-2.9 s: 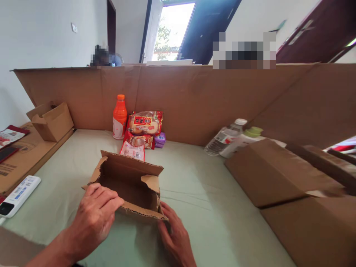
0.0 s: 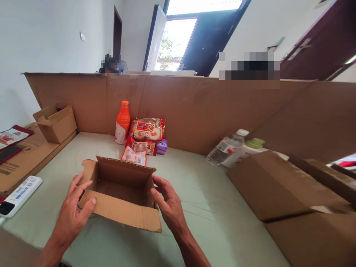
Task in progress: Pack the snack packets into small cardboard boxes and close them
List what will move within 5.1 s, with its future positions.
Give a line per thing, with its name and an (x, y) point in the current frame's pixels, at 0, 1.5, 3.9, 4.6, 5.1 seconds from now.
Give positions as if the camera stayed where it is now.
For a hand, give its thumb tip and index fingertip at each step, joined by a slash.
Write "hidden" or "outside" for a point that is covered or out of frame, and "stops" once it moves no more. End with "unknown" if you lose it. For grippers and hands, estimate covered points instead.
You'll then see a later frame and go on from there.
small cardboard box: (121, 193) (115, 191) (119, 187) (117, 184) (117, 180)
large rice cracker bag: (148, 129) (148, 129) (157, 137) (113, 174) (109, 173)
left hand: (91, 195)/(92, 184) (86, 199)/(88, 187) (94, 191)/(94, 178) (94, 188)/(94, 175) (84, 188)/(82, 176)

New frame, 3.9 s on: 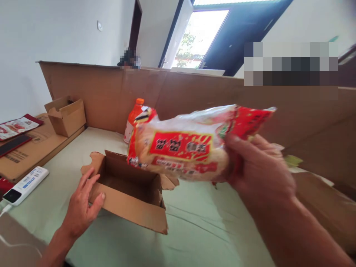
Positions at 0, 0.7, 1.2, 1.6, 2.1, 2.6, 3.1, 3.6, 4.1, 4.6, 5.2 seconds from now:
small cardboard box: (129, 191) (126, 187) (126, 183) (126, 183) (130, 181) (129, 182) (131, 183) (133, 181) stops
large rice cracker bag: (189, 145) (123, 177) (118, 174) (130, 175) stops
left hand: (101, 191)/(101, 177) (101, 187)/(102, 173) (91, 187)/(89, 174) (94, 184)/(90, 165) (98, 179)/(96, 163) (104, 176)/(102, 160) (102, 178)/(107, 169) (104, 181)/(111, 180) (107, 179)/(110, 178) (107, 177)/(110, 174) (108, 173)/(111, 163)
right hand: (219, 136)/(222, 134) (145, 187)/(139, 170) (141, 181)/(134, 177) (173, 195)/(172, 186) (164, 179)/(162, 168) (157, 167)/(153, 165) (150, 167)/(145, 164) (147, 154)/(148, 159) (165, 168)/(163, 168) (158, 172)/(152, 171) (160, 167)/(159, 153)

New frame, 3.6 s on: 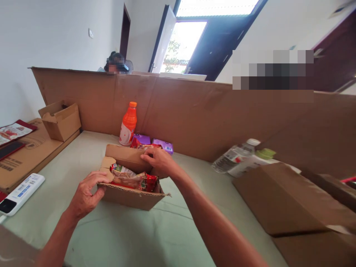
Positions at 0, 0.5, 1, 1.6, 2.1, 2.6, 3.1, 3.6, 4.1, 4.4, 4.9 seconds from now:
small cardboard box: (130, 182) (131, 182) (132, 181) (131, 180) (131, 181) (128, 180) (145, 189) (199, 211) (209, 207) (210, 204) (221, 204)
left hand: (103, 184)/(110, 182) (105, 181)/(108, 180) (106, 180)/(108, 176) (106, 175)/(108, 165) (106, 177)/(110, 171) (105, 176)/(108, 168) (117, 180)/(120, 171) (163, 177)/(168, 171) (171, 172)/(176, 167) (173, 169)/(177, 163) (186, 184)/(178, 165)
right hand: (142, 155)/(144, 160) (159, 167)/(158, 167) (153, 172)/(148, 171) (155, 167)/(154, 153) (148, 175)/(142, 173) (148, 180)/(143, 172) (168, 192)/(162, 183) (231, 245)/(228, 216) (233, 235)/(237, 213) (218, 237)/(240, 215) (237, 229)/(257, 219)

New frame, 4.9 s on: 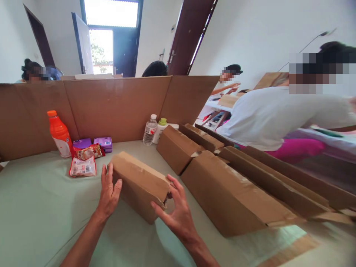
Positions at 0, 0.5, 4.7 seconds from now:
small cardboard box: (140, 185) (159, 154) (89, 180)
left hand: (118, 180)/(111, 165) (128, 204)/(129, 192) outside
right hand: (154, 199)/(160, 183) (163, 165)/(180, 155) (114, 223)/(112, 211)

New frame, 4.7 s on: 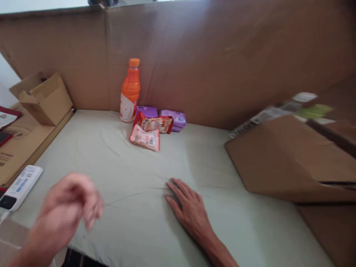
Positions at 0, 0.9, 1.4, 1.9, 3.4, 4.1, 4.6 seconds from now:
small cardboard box: (43, 100) (43, 100) (48, 104) (103, 172) (134, 231) (135, 232) (132, 235)
red snack packet: (154, 124) (154, 124) (154, 124) (154, 124) (222, 76) (105, 263) (106, 220)
left hand: (88, 187)/(95, 186) (74, 139)/(73, 147) (45, 93)/(41, 91) (71, 170)/(77, 172) (92, 199)/(85, 160) (91, 201)/(82, 163) (89, 205)/(89, 166)

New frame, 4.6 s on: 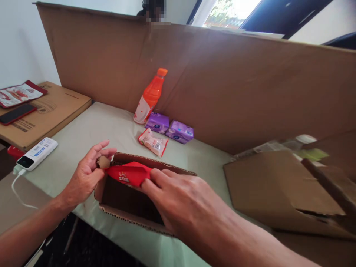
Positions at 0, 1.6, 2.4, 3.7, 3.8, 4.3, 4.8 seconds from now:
small cardboard box: (139, 197) (146, 187) (182, 251) (159, 216) (159, 216) (149, 195) (154, 189)
red snack packet: (129, 174) (137, 183) stops
pink and white snack packet: (153, 142) (149, 147) (178, 202) (177, 176) (163, 186) (137, 193) (146, 204)
left hand: (106, 172)/(109, 144) (108, 171)/(116, 152) (138, 153)/(153, 154) (128, 202)/(122, 156) (122, 210)/(131, 185) (118, 208)/(126, 195) (114, 212)/(115, 189)
right hand: (157, 194)/(147, 196) (149, 143)/(149, 143) (202, 198)/(184, 199) (185, 180)/(183, 184) (181, 186)/(177, 195) (155, 197)/(155, 204) (211, 194)/(203, 191)

